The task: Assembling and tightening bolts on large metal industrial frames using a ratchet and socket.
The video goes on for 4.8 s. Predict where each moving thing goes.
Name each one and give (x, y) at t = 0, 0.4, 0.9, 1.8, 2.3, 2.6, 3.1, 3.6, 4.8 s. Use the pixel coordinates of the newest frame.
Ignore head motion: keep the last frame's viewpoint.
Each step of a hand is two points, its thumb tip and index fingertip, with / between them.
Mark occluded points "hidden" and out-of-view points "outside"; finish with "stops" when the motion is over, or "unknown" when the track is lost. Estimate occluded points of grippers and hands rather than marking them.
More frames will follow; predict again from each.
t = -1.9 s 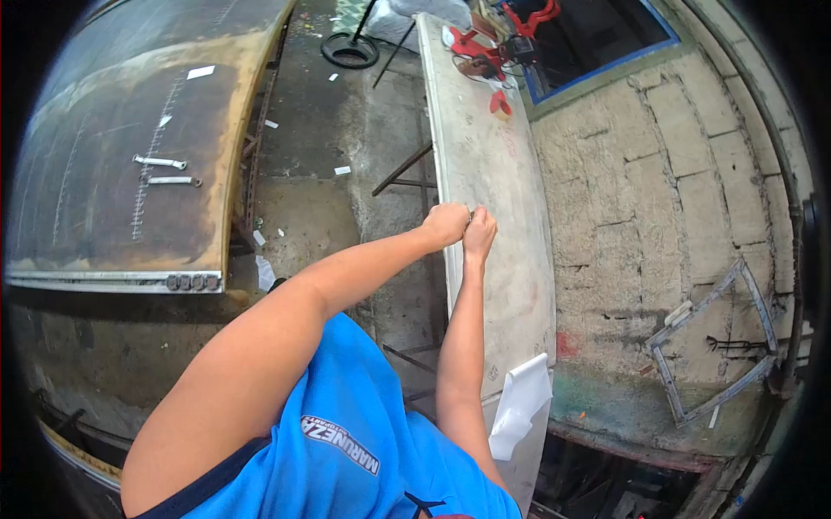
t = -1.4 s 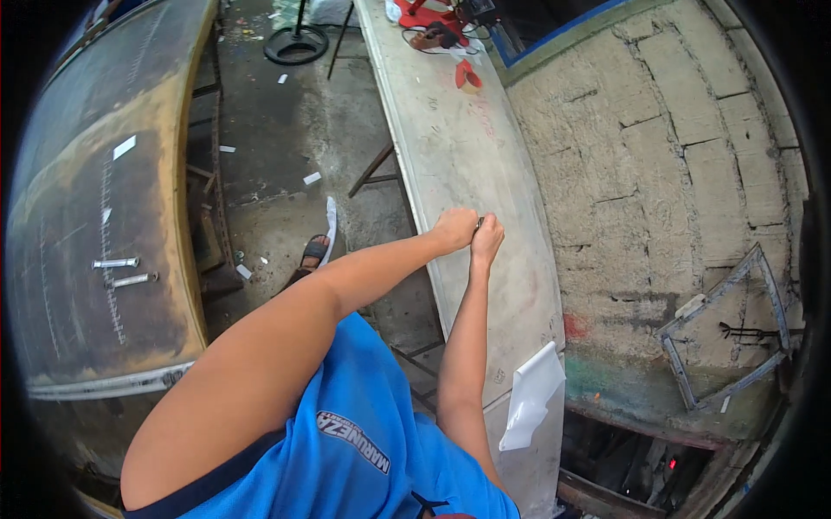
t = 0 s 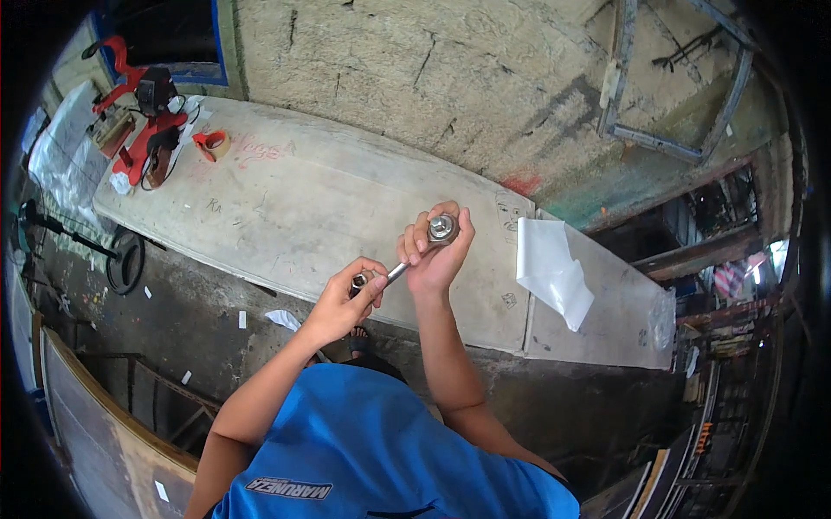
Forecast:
steel ratchet wrench: (412, 257) (400, 252) (393, 262) (373, 261) (366, 252) (377, 248) (360, 268) (355, 282) (371, 273)
chrome socket: (358, 282) (348, 276) (337, 292) (310, 288) (309, 277) (331, 267) (343, 274) hidden hidden
left hand: (384, 279)/(386, 277) (374, 274)/(371, 265) (361, 287)/(356, 274) (337, 282)/(334, 268) (337, 271)/(335, 263) (348, 262)/(354, 269) (354, 268)/(357, 276) (349, 283)/(354, 291) (368, 271)/(374, 279)
right hand: (467, 207)/(433, 219) (459, 199)/(426, 218) (448, 254)/(432, 220) (419, 266)/(403, 225) (408, 242)/(411, 191) (415, 230)/(430, 199) (384, 245)/(388, 246) (378, 261)/(383, 261) (370, 255)/(369, 272)

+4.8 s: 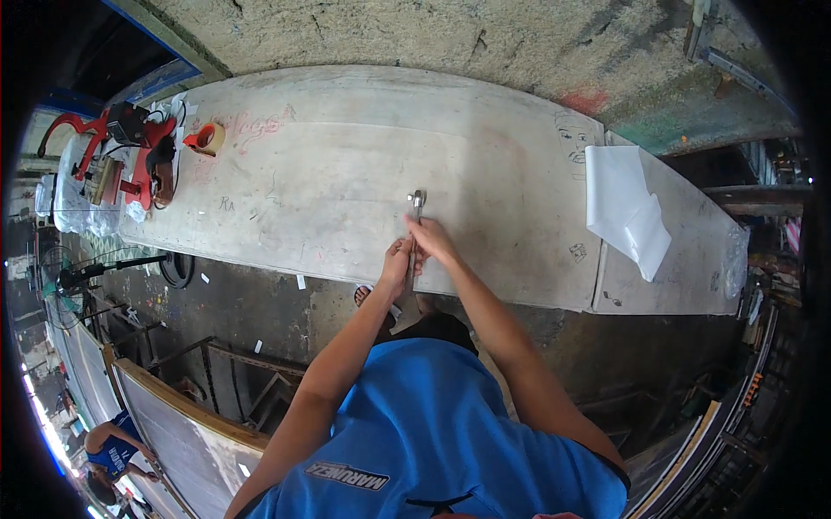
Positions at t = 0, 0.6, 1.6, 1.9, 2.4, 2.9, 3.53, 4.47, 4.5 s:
steel ratchet wrench: (414, 236) (438, 212) (382, 211) (372, 198) (356, 194) (366, 201) (369, 213) (365, 189) (365, 188)
chrome socket: hidden (385, 202) (341, 179) (347, 170) (342, 180) (358, 187) (359, 188) hidden hidden
left hand: (409, 236)/(417, 244) (392, 204)/(388, 198) (354, 176)/(354, 174) (350, 165)/(349, 177) (341, 172)/(341, 192) (361, 181)/(359, 202) (362, 183)/(361, 204) (355, 175)/(360, 198) (355, 176)/(361, 198)
right hand: (410, 215)/(413, 233) (425, 196)/(429, 209) (369, 202)/(377, 212) (367, 190)/(367, 202) (358, 180)/(362, 174) (375, 170)/(378, 186) (379, 168)/(379, 189) (373, 173)/(378, 184) (374, 173)/(379, 185)

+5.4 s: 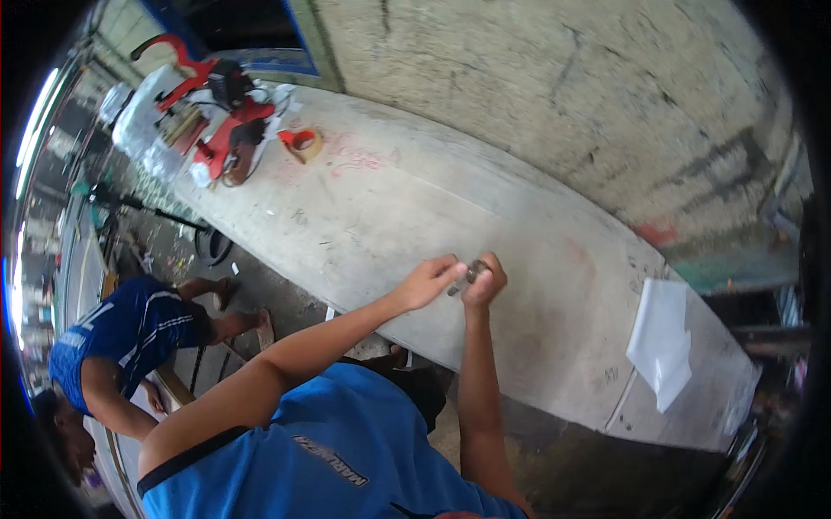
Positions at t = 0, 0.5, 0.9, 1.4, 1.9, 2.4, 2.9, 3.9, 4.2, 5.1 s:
steel ratchet wrench: (466, 278) (471, 276) (482, 289) (494, 330) (500, 364) (507, 373) (508, 383) (523, 374) (520, 368) (527, 378)
chrome socket: (462, 272) (428, 260) (429, 277) (435, 290) (467, 335) (471, 362) (472, 369) (494, 350) (497, 345) (484, 356)
left hand: (459, 262)/(453, 277) (427, 272)/(430, 261) (436, 283)/(431, 269) (420, 294)/(437, 279) (451, 340)/(460, 323) (464, 373)/(463, 348) (470, 380)/(468, 363) (492, 359)/(492, 343) (482, 345)/(490, 344) (474, 332)/(485, 368)
right hand: (485, 269)/(477, 271) (518, 256)/(495, 255) (516, 257)/(492, 266) (504, 301)/(483, 319) (514, 343)/(488, 355) (523, 348)/(494, 364) (529, 349)/(499, 375) (545, 336)/(514, 363) (535, 337)/(509, 360) (551, 358)/(514, 368)

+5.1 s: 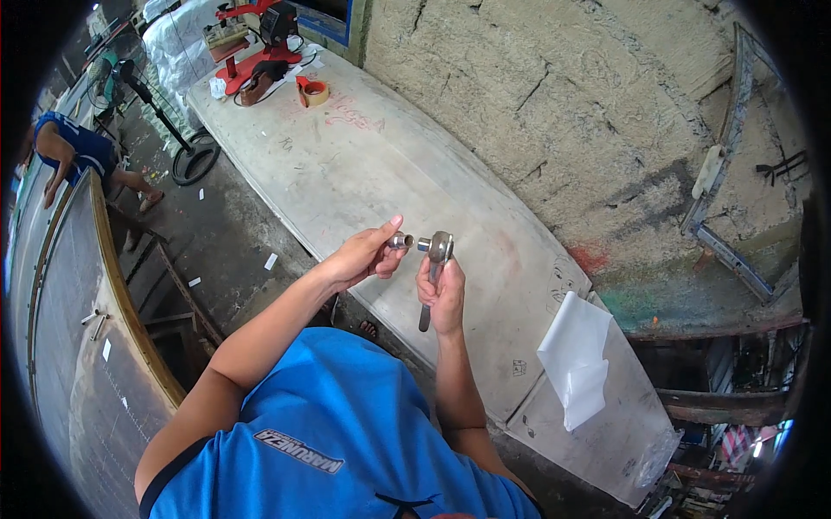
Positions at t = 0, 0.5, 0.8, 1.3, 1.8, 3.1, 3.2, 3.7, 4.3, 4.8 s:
chrome socket: (400, 241) (402, 239) (403, 234) (394, 229) (384, 221) (390, 229) (391, 229) (407, 224) stops
left hand: (397, 214)/(398, 256) (399, 213)/(393, 253) (401, 213)/(398, 251) (400, 212)/(399, 237) (404, 230)/(402, 210) (407, 232)/(407, 228) (409, 230)/(408, 235) (400, 205)/(431, 219) (402, 211)/(435, 225) (407, 211)/(444, 226)
right hand: (456, 257)/(423, 267) (446, 249)/(419, 263) (446, 239)/(420, 261) (446, 227)/(419, 252) (443, 222)/(416, 247) (441, 232)/(418, 252) (443, 233)/(419, 253) (433, 233)/(413, 250) (437, 234)/(418, 233) (440, 233)/(416, 241)

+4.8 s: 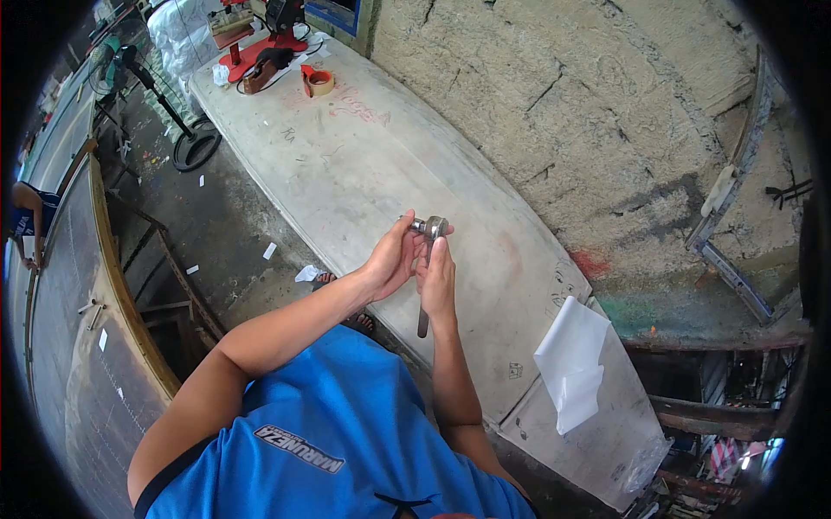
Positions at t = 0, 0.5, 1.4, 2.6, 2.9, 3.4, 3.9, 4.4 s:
steel ratchet wrench: (427, 269) (419, 264) (405, 265) (408, 278) (406, 272) (406, 301) (389, 298) (328, 302)
chrome socket: (415, 224) (407, 253) (393, 258) hidden hidden (382, 268) (369, 273) (296, 281)
left hand: (411, 213)/(448, 230) (406, 247)/(433, 259) (372, 252)/(395, 272) (447, 228)/(450, 219) (443, 236)/(443, 221) (386, 268)/(390, 258) (365, 270)/(360, 291) (294, 287)/(295, 292)
right hand: (444, 238)/(419, 243) (415, 253)/(418, 256) (398, 260)/(407, 268) (398, 264)/(408, 267) (396, 267)/(407, 267) (403, 271)/(396, 289) (395, 265)/(385, 296) (324, 266)/(324, 300)

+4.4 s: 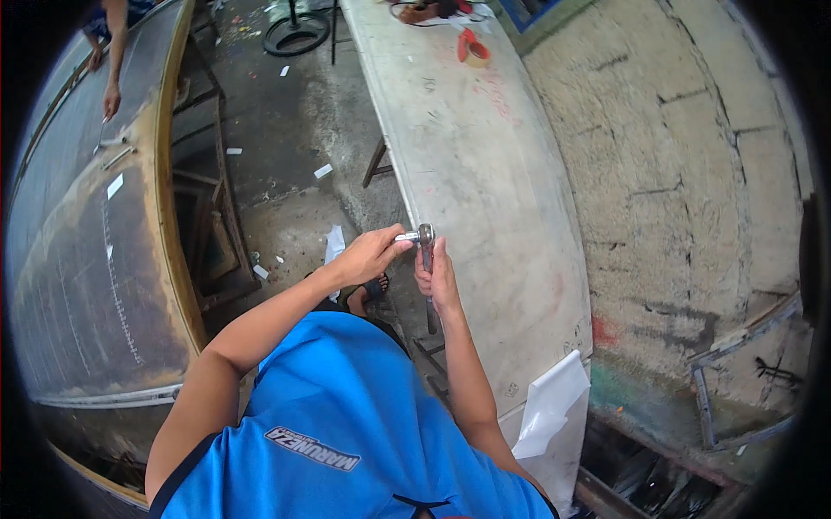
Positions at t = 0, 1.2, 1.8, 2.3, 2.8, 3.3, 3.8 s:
steel ratchet wrench: (428, 270) (294, 332) (231, 387) (184, 379) (180, 374) (113, 388) (82, 409)
chrome socket: (409, 236) (275, 337) (236, 390) (188, 387) (166, 372) (102, 379) (75, 403)
left hand: (408, 242)/(398, 244) (262, 335)/(276, 360) (228, 386)/(248, 402) (202, 385)/(187, 374) (181, 418)/(170, 408) (127, 436)/(126, 426) (107, 459)/(107, 451)
right hand: (444, 237)/(422, 265) (285, 331)/(281, 316) (223, 395)/(230, 383) (175, 385)/(182, 374) (149, 362)/(161, 363) (86, 364)/(98, 378) (67, 395)/(72, 402)

